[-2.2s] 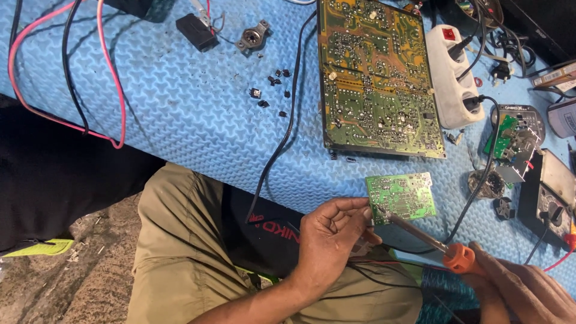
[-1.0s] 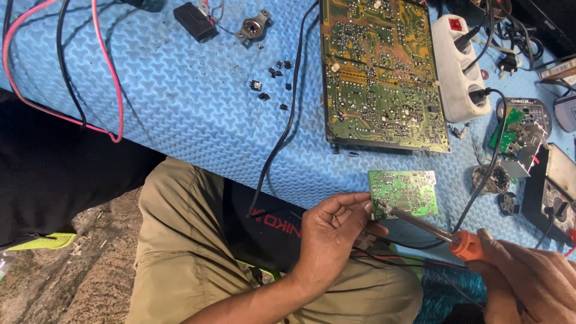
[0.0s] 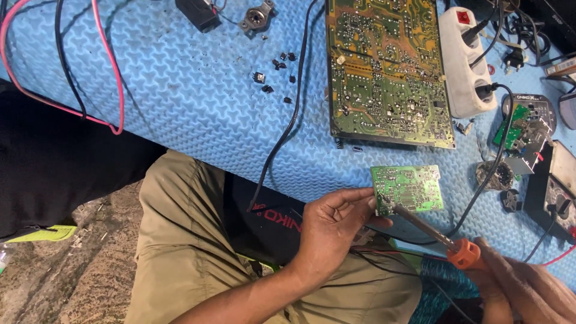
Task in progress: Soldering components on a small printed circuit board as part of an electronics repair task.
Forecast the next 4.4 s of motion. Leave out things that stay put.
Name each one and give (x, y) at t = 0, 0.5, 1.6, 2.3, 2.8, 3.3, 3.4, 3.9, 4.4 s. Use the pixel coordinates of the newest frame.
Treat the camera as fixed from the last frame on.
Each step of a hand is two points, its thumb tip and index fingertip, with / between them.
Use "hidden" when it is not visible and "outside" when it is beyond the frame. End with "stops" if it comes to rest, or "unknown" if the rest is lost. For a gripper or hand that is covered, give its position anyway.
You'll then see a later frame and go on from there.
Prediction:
small green circuit board: (408, 189) (406, 189) (404, 187) (406, 186) (405, 186) (410, 193) (412, 201) (429, 257) (435, 270)
orange-handled soldering iron: (460, 252) (458, 247) (457, 241) (466, 245) (466, 245) (487, 241) (482, 244) (464, 265) (470, 274)
left hand: (373, 205)/(377, 196) (371, 205)/(376, 196) (367, 201)/(371, 193) (375, 209)/(363, 178) (376, 207)/(365, 166) (383, 211)/(375, 166) (388, 217)/(382, 171) (433, 281)/(439, 225) (441, 288)/(440, 276)
right hand: (482, 267)/(475, 243) (476, 264)/(475, 239) (469, 256)/(477, 231) (480, 257)/(487, 233) (480, 261)/(486, 235) (476, 256)/(493, 234) (450, 253)/(479, 223) (417, 279)/(425, 216) (420, 292)/(428, 235)

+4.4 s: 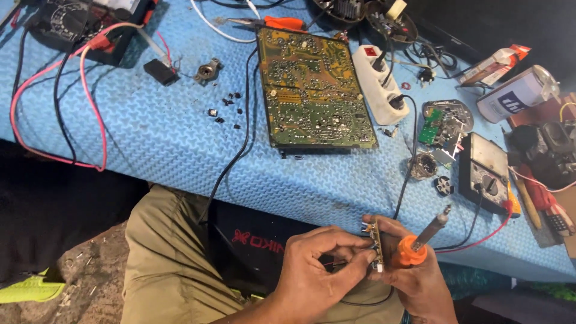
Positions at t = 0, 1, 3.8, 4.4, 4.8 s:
small green circuit board: (376, 247) (362, 245) outside outside outside
orange-handled soldering iron: (412, 249) (401, 261) outside outside outside
left hand: (371, 253)/(370, 244) (356, 248)/(357, 240) outside outside outside
right hand: (375, 272)/(378, 225) (352, 279)/(367, 232) outside outside outside

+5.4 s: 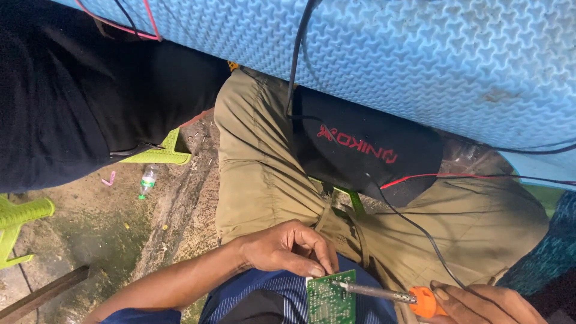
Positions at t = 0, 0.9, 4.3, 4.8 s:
small green circuit board: (331, 302) (330, 305) (345, 276) (424, 7)
orange-handled soldering iron: (420, 302) (424, 306) (463, 264) outside
left hand: (317, 273)/(331, 269) (317, 279)/(331, 275) (332, 257)/(342, 255) outside
right hand: (438, 315)/(442, 288) (441, 316)/(443, 292) (569, 261)/(559, 263) outside

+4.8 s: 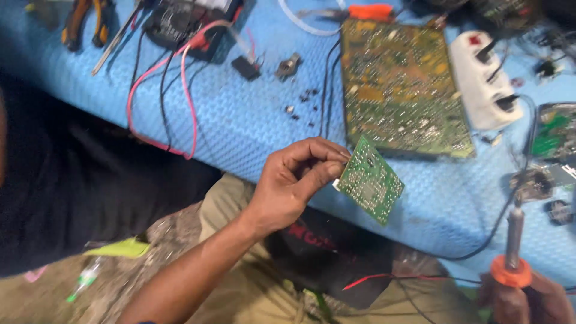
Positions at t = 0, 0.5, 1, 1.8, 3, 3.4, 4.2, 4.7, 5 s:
small green circuit board: (370, 181) (380, 143) (393, 146) (402, 149) stops
orange-handled soldering iron: (511, 268) (448, 183) (456, 178) (483, 176) stops
left hand: (339, 168)/(342, 169) (355, 136)/(357, 137) (358, 135)/(361, 133) (372, 130)/(378, 133) (368, 130)/(375, 129) (371, 133)/(376, 133) (373, 135)/(377, 132) stops
right hand: (506, 287)/(500, 267) (406, 197)/(431, 150) (408, 195)/(421, 147) (419, 197)/(419, 161) (413, 201)/(425, 156) stops

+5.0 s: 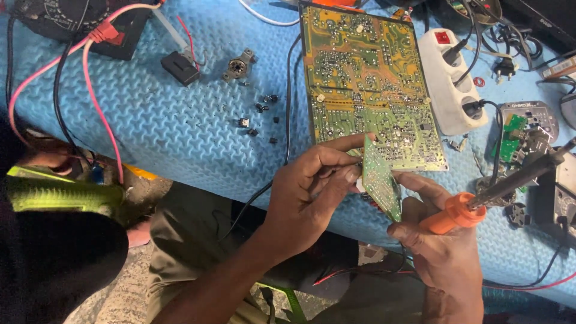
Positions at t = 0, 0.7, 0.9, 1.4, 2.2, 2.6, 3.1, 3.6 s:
small green circuit board: (381, 179) (380, 179) (381, 179) (381, 179) (395, 227) (402, 296) (402, 313) (385, 305)
orange-handled soldering iron: (466, 209) (466, 208) (466, 208) (466, 208) (474, 266) outside outside (428, 312)
left hand: (352, 177)/(362, 170) (352, 176)/(362, 172) (351, 176)/(361, 175) (350, 179)/(362, 170) (378, 226)/(379, 222) (405, 313)/(404, 307) outside outside
right hand: (393, 229)/(404, 180) (392, 229)/(399, 177) (393, 228)/(401, 178) (395, 227)/(403, 178) (391, 271)/(406, 219) (391, 320)/(414, 277) outside/(405, 288) (395, 310)/(384, 280)

